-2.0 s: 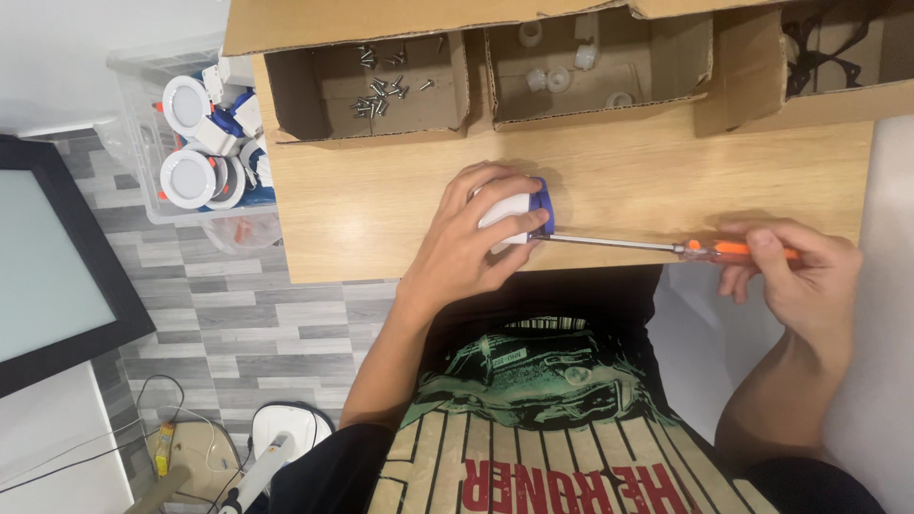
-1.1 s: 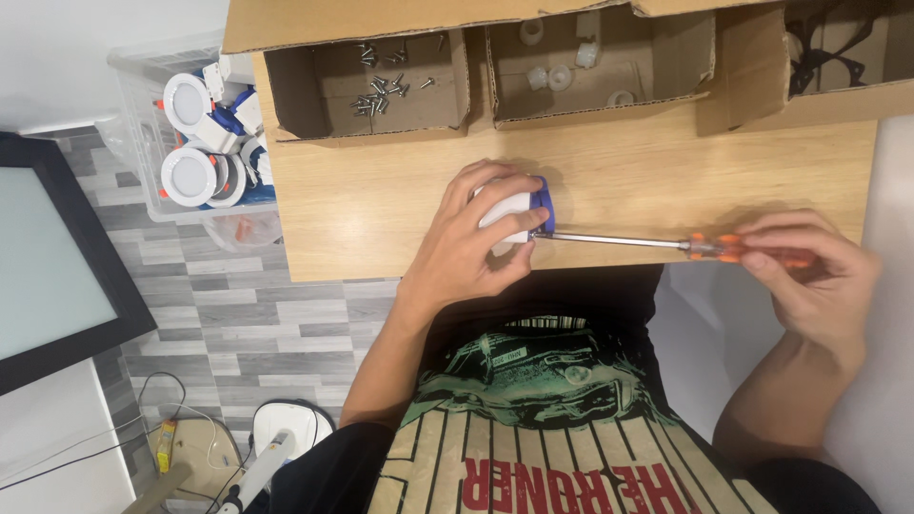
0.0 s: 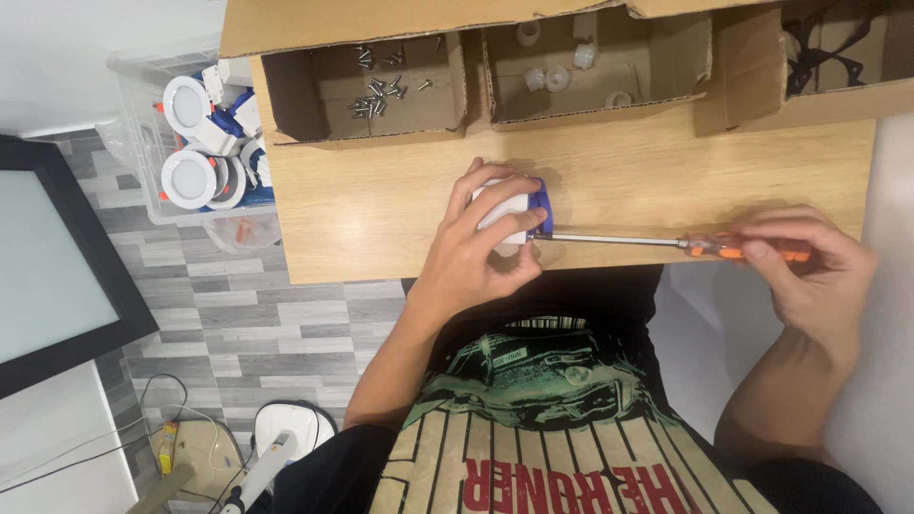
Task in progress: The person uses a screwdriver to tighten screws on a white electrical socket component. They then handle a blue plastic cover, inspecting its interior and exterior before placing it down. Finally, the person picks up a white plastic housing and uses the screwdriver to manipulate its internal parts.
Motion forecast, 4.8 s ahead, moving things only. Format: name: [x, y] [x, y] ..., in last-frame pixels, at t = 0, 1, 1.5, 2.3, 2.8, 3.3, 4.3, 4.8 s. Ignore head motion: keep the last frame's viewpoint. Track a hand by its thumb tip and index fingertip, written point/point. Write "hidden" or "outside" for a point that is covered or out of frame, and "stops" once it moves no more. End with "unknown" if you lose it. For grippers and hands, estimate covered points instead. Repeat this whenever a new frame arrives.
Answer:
orange-handled screwdriver: [685, 244] [685, 244] [687, 241] [700, 250] [709, 174] [690, 162] [689, 181] [689, 181]
white plastic socket housing: [503, 214] [503, 215] [502, 213] [496, 211] [498, 228] [498, 228] [539, 217] [551, 204]
blue socket cover with black insert: [541, 207] [541, 207] [541, 205] [534, 207] [535, 223] [535, 223] [534, 219] [538, 228]
small metal screw: [536, 236] [536, 236] [535, 233] [543, 245] [412, 116] hidden hidden hidden
left hand: [531, 239]/[540, 223] [531, 238]/[540, 224] [533, 236]/[538, 224] [542, 243]/[534, 248] [412, 118]/[406, 119] [451, 163]/[435, 171] [555, 256]/[565, 197] [563, 270]/[554, 204]
right hand: [741, 240]/[747, 230] [762, 224]/[745, 222] [765, 222]/[743, 224] [763, 277]/[784, 274] [761, 199]/[781, 194] [730, 183]/[748, 164] [615, 237]/[638, 204] [541, 242]/[551, 178]

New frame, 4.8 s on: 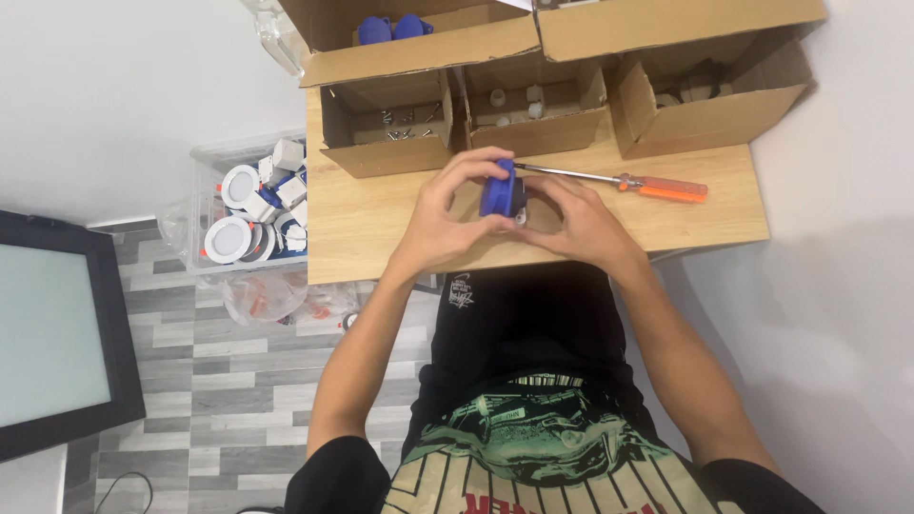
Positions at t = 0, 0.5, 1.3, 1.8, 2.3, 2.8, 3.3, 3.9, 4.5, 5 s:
orange-handled screwdriver: [614, 180] [614, 180] [614, 180] [614, 180] [611, 177] [622, 16] outside outside [449, 5] [449, 12]
white plastic socket housing: [517, 203] [506, 185] stops
blue socket cover with black insert: [500, 191] [503, 219] [497, 165] outside outside outside outside outside outside outside
thin black rubber gasket: hidden hidden [584, 189] [690, 88] hidden hidden hidden hidden hidden hidden
left hand: [522, 229]/[510, 175] [504, 256]/[506, 196] [509, 205]/[494, 146] outside outside outside outside outside outside outside
right hand: [513, 238]/[516, 185] [541, 202]/[537, 175] [619, 178]/[615, 177] [727, 94]/[727, 81] [594, 178]/[593, 172] [654, 22]/[635, 12] outside/[506, 8] [507, 28]/[478, 14] [498, 43]/[465, 5] [540, 36]/[465, 37]

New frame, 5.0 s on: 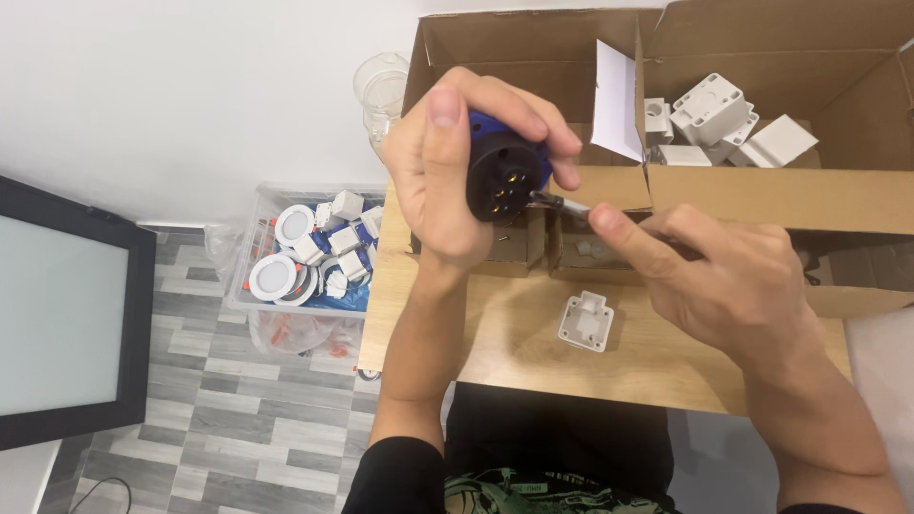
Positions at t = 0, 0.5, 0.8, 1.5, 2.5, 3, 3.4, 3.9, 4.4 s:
orange-handled screwdriver: [614, 221] [619, 224] [601, 217] [629, 239] [646, 303] [574, 355] [574, 341] stops
blue socket cover with black insert: [506, 168] [531, 166] [523, 159] [524, 171] [446, 109] [458, 135] [514, 186] [626, 157] [708, 185]
left hand: [448, 97]/[532, 135] [483, 93]/[555, 140] [478, 88]/[548, 138] [462, 101]/[553, 137] [398, 97]/[418, 51] [459, 208]/[445, 61] [547, 282]/[464, 125] [636, 246]/[568, 78] [707, 254]/[696, 114]
right hand: [672, 216]/[601, 212] [641, 218]/[591, 208] [626, 224]/[590, 206] [650, 221]/[584, 227] [620, 345]/[551, 298] [564, 363]/[527, 347] [555, 356]/[527, 336] [726, 299]/[745, 253] [738, 287]/[790, 171]

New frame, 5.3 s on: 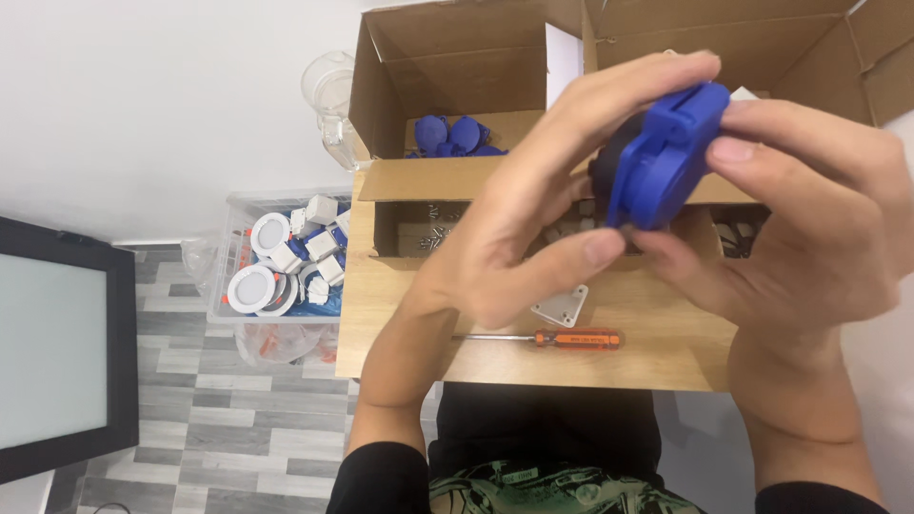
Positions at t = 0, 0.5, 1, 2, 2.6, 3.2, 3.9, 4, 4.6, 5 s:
blue socket cover with black insert: [657, 157] [640, 160] [632, 170] [647, 204] [633, 194] [608, 188] [588, 154] [598, 159] [611, 150] [626, 140]
left hand: [622, 231]/[684, 69] [629, 139]/[698, 61] [615, 136]/[697, 81] [594, 141]/[699, 149] [574, 151]/[677, 173] [573, 142]/[676, 121] [625, 204]/[633, 63] [634, 193]/[634, 81] [596, 164]/[615, 110] [616, 185]/[620, 86]
right hand: [642, 222]/[736, 157] [605, 204]/[663, 147] [610, 199]/[655, 161] [655, 275]/[686, 181] [763, 248]/[694, 168] [569, 244]/[640, 184] [698, 206]/[680, 96] [625, 193]/[661, 112] [638, 164]/[659, 116] [653, 155]/[675, 86]

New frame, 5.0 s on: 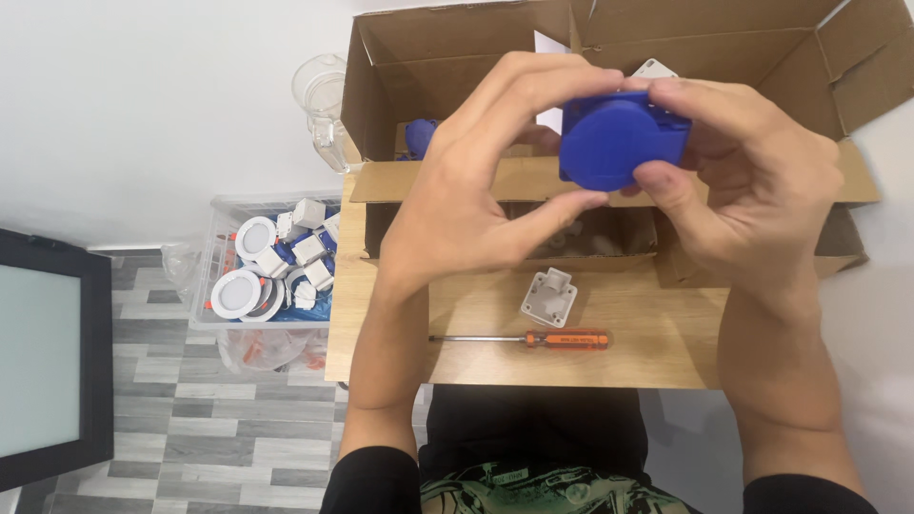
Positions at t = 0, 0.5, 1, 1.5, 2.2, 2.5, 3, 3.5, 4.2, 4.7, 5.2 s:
white plastic socket housing: [548, 297] [548, 297] [548, 297] [548, 297] [548, 297] [548, 297] [548, 297] [536, 306] [558, 281] [640, 232] [673, 238]
blue socket cover with black insert: [620, 140] [614, 135] [622, 129] [618, 120] [601, 139] [523, 120] [456, 77] [422, 76] [444, 143] stops
left hand: [611, 183]/[615, 87] [605, 162]/[620, 82] [631, 212]/[622, 70] [611, 165]/[617, 65] [608, 162]/[624, 73] [542, 154]/[553, 42] [483, 111]/[456, 50] [431, 104]/[426, 47] [547, 118]/[527, 63] [648, 242]/[658, 122] [613, 288]/[670, 123]
right hand: [644, 156]/[665, 89] [623, 191]/[684, 78] [641, 152]/[669, 105] [686, 176]/[715, 78] [632, 149]/[642, 151] [621, 167]/[639, 133] [538, 344]/[524, 310] [548, 342]/[524, 304] [580, 324]/[547, 249] [616, 266]/[659, 210] [661, 350]/[783, 103]

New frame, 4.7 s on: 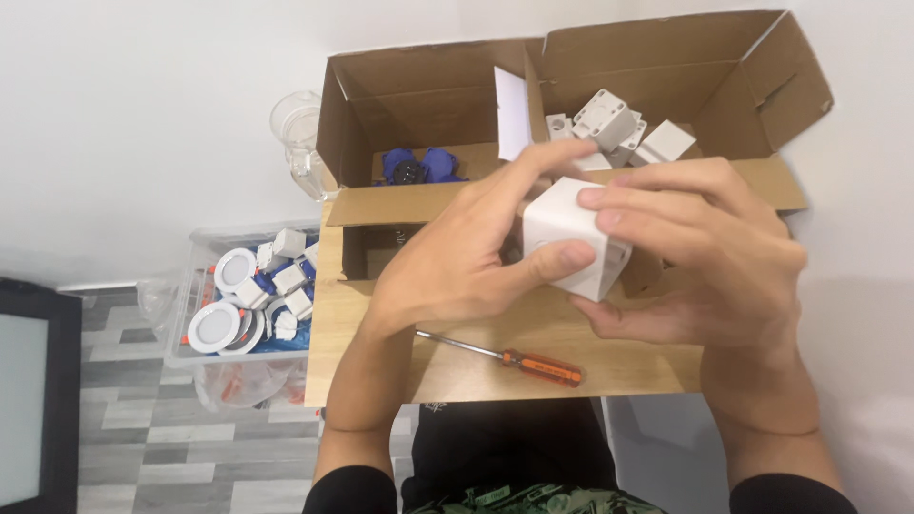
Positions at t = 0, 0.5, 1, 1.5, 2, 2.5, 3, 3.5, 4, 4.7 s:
white plastic socket housing: [574, 238] [588, 240] [604, 230] [609, 230] [607, 223] [627, 214] [626, 216] [625, 205] [660, 200] [655, 242]
left hand: [586, 249]/[592, 146] [552, 288]/[589, 145] [558, 307]/[583, 162] [566, 309]/[585, 158] [562, 298]/[581, 148] [592, 283]/[593, 146] [593, 284]/[598, 148] [602, 268]/[604, 145] [581, 238]/[634, 173] [603, 285]/[648, 190]
right hand: [566, 274]/[597, 221] [609, 347]/[679, 126] [646, 266]/[626, 142] [658, 280]/[633, 182] [660, 281]/[636, 140] [639, 277]/[641, 125] [636, 265]/[629, 128] [611, 259]/[612, 127] [627, 245]/[680, 152] [624, 229]/[593, 171]

